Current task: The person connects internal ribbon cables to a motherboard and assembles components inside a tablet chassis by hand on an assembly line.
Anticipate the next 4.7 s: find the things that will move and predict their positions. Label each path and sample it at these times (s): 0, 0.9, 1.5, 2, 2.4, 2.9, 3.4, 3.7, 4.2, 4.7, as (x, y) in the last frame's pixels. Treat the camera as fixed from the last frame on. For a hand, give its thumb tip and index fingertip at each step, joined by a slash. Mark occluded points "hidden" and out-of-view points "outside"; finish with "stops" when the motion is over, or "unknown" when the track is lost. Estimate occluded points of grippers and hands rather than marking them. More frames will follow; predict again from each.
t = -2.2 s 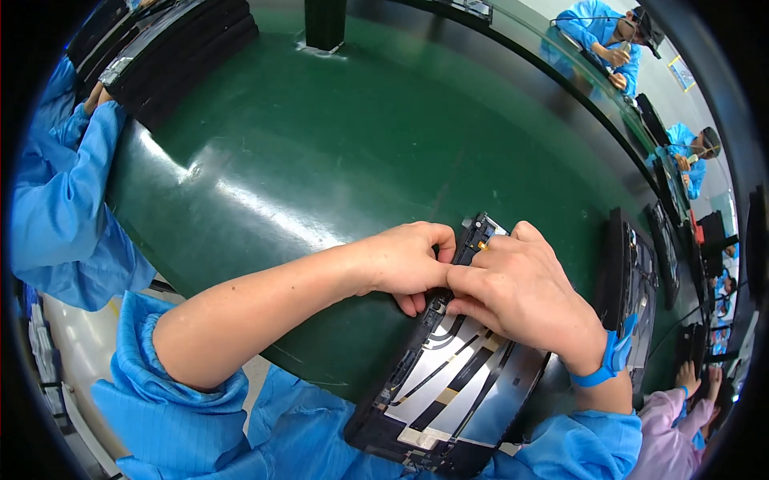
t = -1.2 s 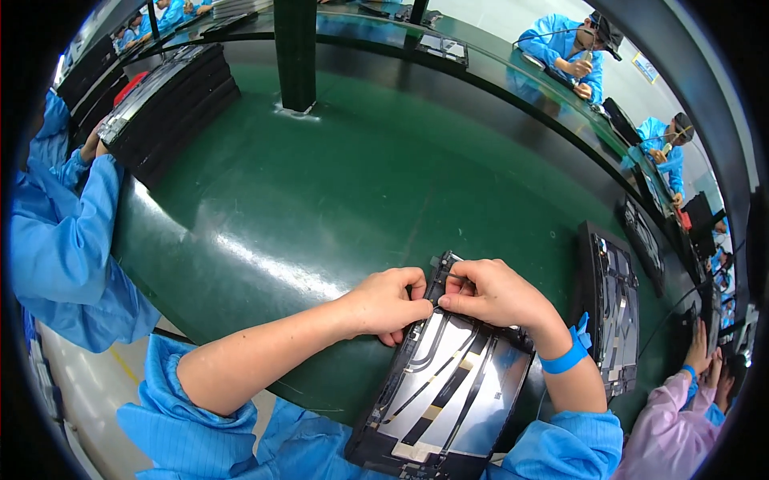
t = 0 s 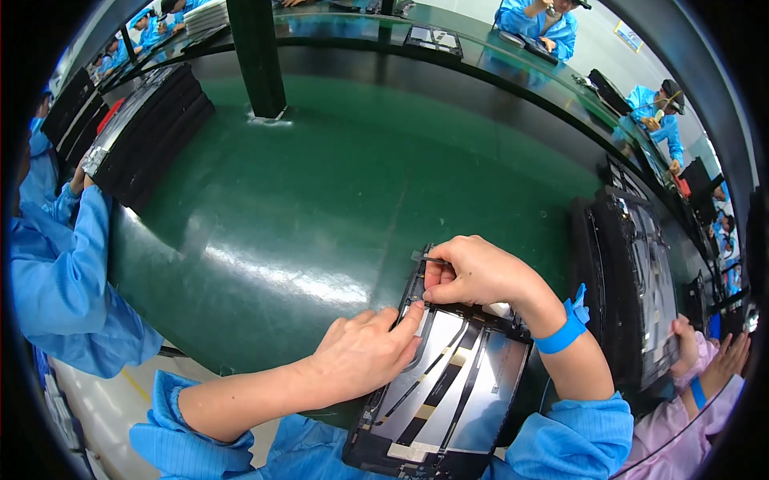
open tablet chassis on black foam pad: (442, 366) (445, 358) (427, 275) (420, 81) (416, 66) (398, 65) stops
open tablet chassis on black foam pad: (640, 282) (640, 282) (640, 282) (640, 282) (640, 282) (628, 289) (630, 287) (625, 303) (458, 340) (443, 344)
thin black pry tool: (435, 260) (471, 311) (489, 338) hidden hidden hidden hidden hidden hidden hidden
left hand: (408, 342)/(412, 306) (355, 477)/(348, 445) (332, 343)/(336, 321) (370, 97)/(370, 106) (390, 109)/(349, 87) (621, 330)/(588, 287) (633, 315)/(610, 270) (606, 332)/(591, 274) (385, 387)/(384, 327) (379, 456)/(358, 391)
right hand: (429, 295)/(438, 287) (499, 378)/(530, 371) (498, 361)/(487, 344) (477, 371)/(477, 353) (487, 351)/(485, 343) (656, 294)/(660, 298) (655, 301)/(655, 319) (655, 324)/(666, 325) (495, 396)/(515, 392) (498, 259)/(512, 245)

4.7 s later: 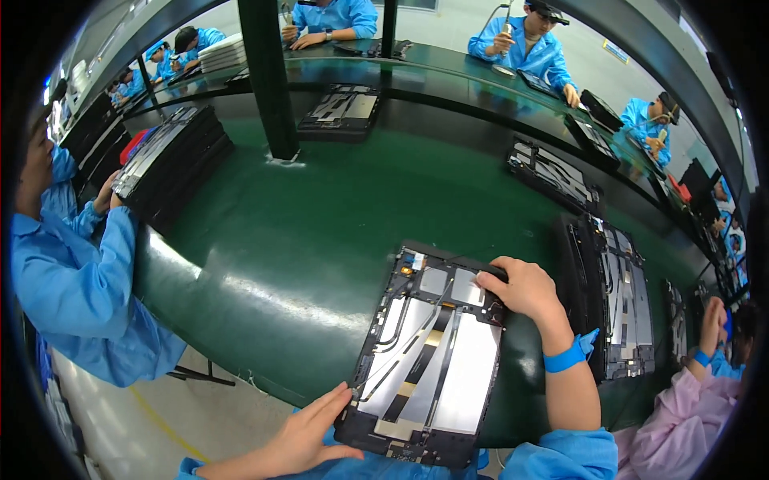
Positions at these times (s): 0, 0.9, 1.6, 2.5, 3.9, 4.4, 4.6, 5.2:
open tablet chassis on black foam pad: (427, 354) (435, 383) (454, 372) (421, 372) (421, 372) (421, 372) (421, 372) (429, 364)
thin black pry tool: hidden hidden hidden (431, 320) (420, 319) (434, 305) (429, 323) (420, 337)
left hand: (363, 458)/(345, 391) (373, 478)/(359, 436) outside/(415, 441) (385, 333)/(381, 324) (379, 327)/(374, 318) (383, 325)/(377, 319) (383, 326)/(376, 319) (389, 313)/(421, 261)
right hand: (478, 276)/(496, 265) (508, 325)/(496, 310) (388, 348)/(384, 339) (419, 313)/(430, 308) (417, 312)/(425, 308) (419, 314)/(433, 311) (418, 334)/(432, 331) (420, 341)/(429, 338)

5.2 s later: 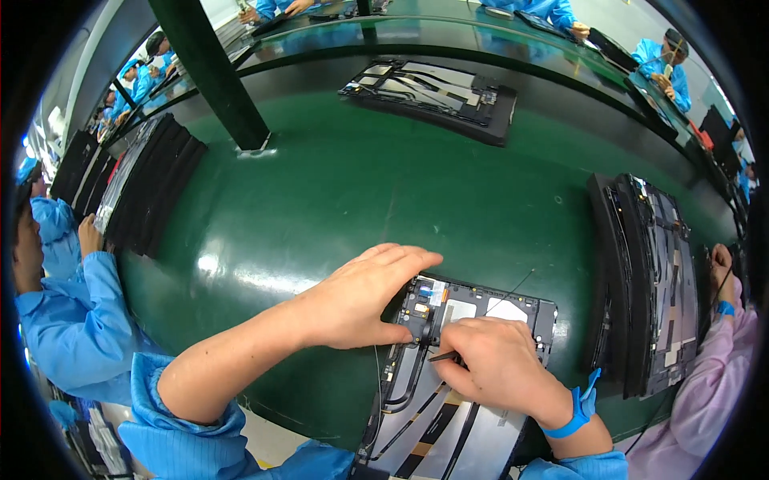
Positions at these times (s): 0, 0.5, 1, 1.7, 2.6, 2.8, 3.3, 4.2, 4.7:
open tablet chassis on black foam pad: (457, 386) (457, 385) (463, 387) (480, 390) (481, 391) (479, 390) (481, 382) (482, 386) (479, 389)
thin black pry tool: (443, 356) (437, 357) (441, 357) (559, 335) (547, 338) (545, 344) (560, 344) (576, 354) (577, 355)
left hand: (402, 330)/(435, 258) (403, 336)/(442, 284) (415, 334)/(465, 268) (469, 360)/(462, 349) (505, 379)/(491, 359) (510, 379)/(487, 350) (524, 393)/(524, 352) (528, 399)/(534, 355) (528, 398)/(536, 355)
right hand: (444, 361)/(454, 356) (443, 362)/(452, 356) (445, 360)/(455, 355) (548, 336)/(558, 338) (547, 342)/(558, 340) (546, 348)/(558, 346) (548, 347)/(557, 343) (555, 356)/(567, 356) (558, 356)/(571, 357)

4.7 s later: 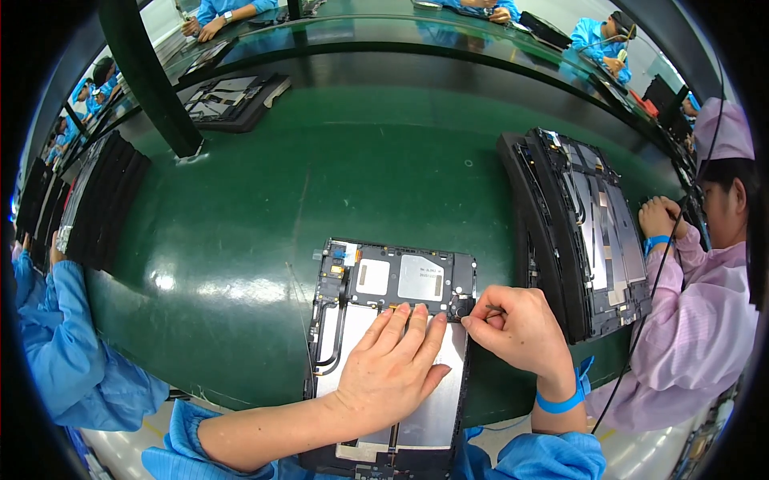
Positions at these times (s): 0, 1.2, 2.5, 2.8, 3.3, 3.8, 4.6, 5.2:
thin black pry tool: (490, 317) (493, 331) (490, 310) (490, 307) (475, 319) (472, 296) (468, 286) (460, 285)
left hand: (441, 367)/(439, 319) (442, 369)/(442, 320) (434, 372)/(437, 326) (435, 369)/(438, 323) (437, 350)/(435, 309) (445, 318)/(438, 316) (435, 305)/(430, 304) (428, 317)/(435, 307)
right hand: (467, 319)/(483, 319) (476, 334)/(488, 333) (469, 322)/(489, 328) (471, 320)/(490, 329) (469, 327)/(476, 310) (457, 307)/(461, 296) (454, 316)/(463, 304) (457, 317)/(464, 306)

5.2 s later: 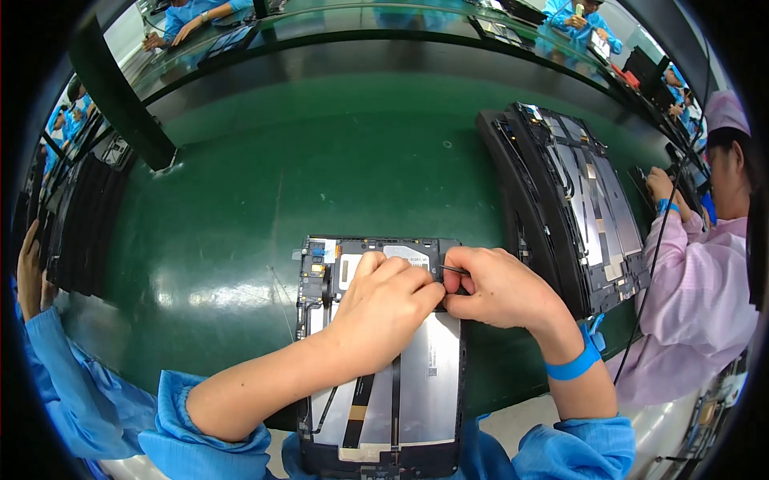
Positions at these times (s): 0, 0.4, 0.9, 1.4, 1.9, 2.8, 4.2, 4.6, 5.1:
thin black pry tool: (453, 269) (460, 274) (493, 286) (474, 262) (427, 257) hidden hidden (533, 306) (537, 305)
left hand: (424, 305)/(430, 294) (418, 341)/(431, 299) (422, 349)/(432, 299) (427, 357)/(437, 307) (423, 359)/(435, 308) (426, 367)/(434, 299) (422, 366)/(430, 299) (428, 365)/(434, 298) (432, 363)/(431, 303)
right hand: (453, 302)/(460, 289) (454, 302)/(470, 290) (471, 315)/(481, 307) (451, 272)/(458, 267) (411, 269)/(421, 265) (463, 313)/(472, 309) (459, 308)/(469, 309) (465, 305)/(473, 306) (458, 312)/(460, 317)

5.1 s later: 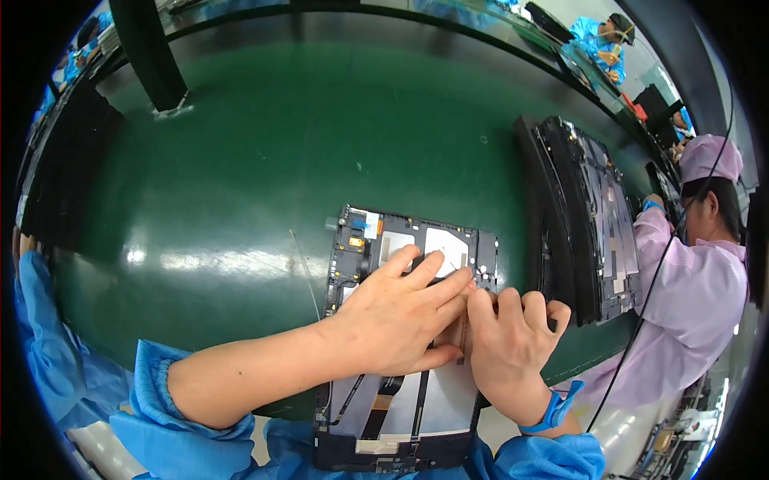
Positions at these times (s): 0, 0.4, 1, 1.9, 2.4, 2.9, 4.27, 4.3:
open tablet chassis on black foam pad: (406, 336) (407, 339) (408, 345) (384, 371) (386, 370) (388, 365) stops
thin black pry tool: (554, 307) (556, 306) (554, 310) (428, 346) (340, 358) (325, 318) (311, 325) (311, 324)
right hand: (484, 304)/(487, 309) (490, 296)/(500, 299) (485, 301)/(495, 303) (341, 375)/(333, 359) (346, 371)/(344, 351) (342, 353)/(350, 335) stops

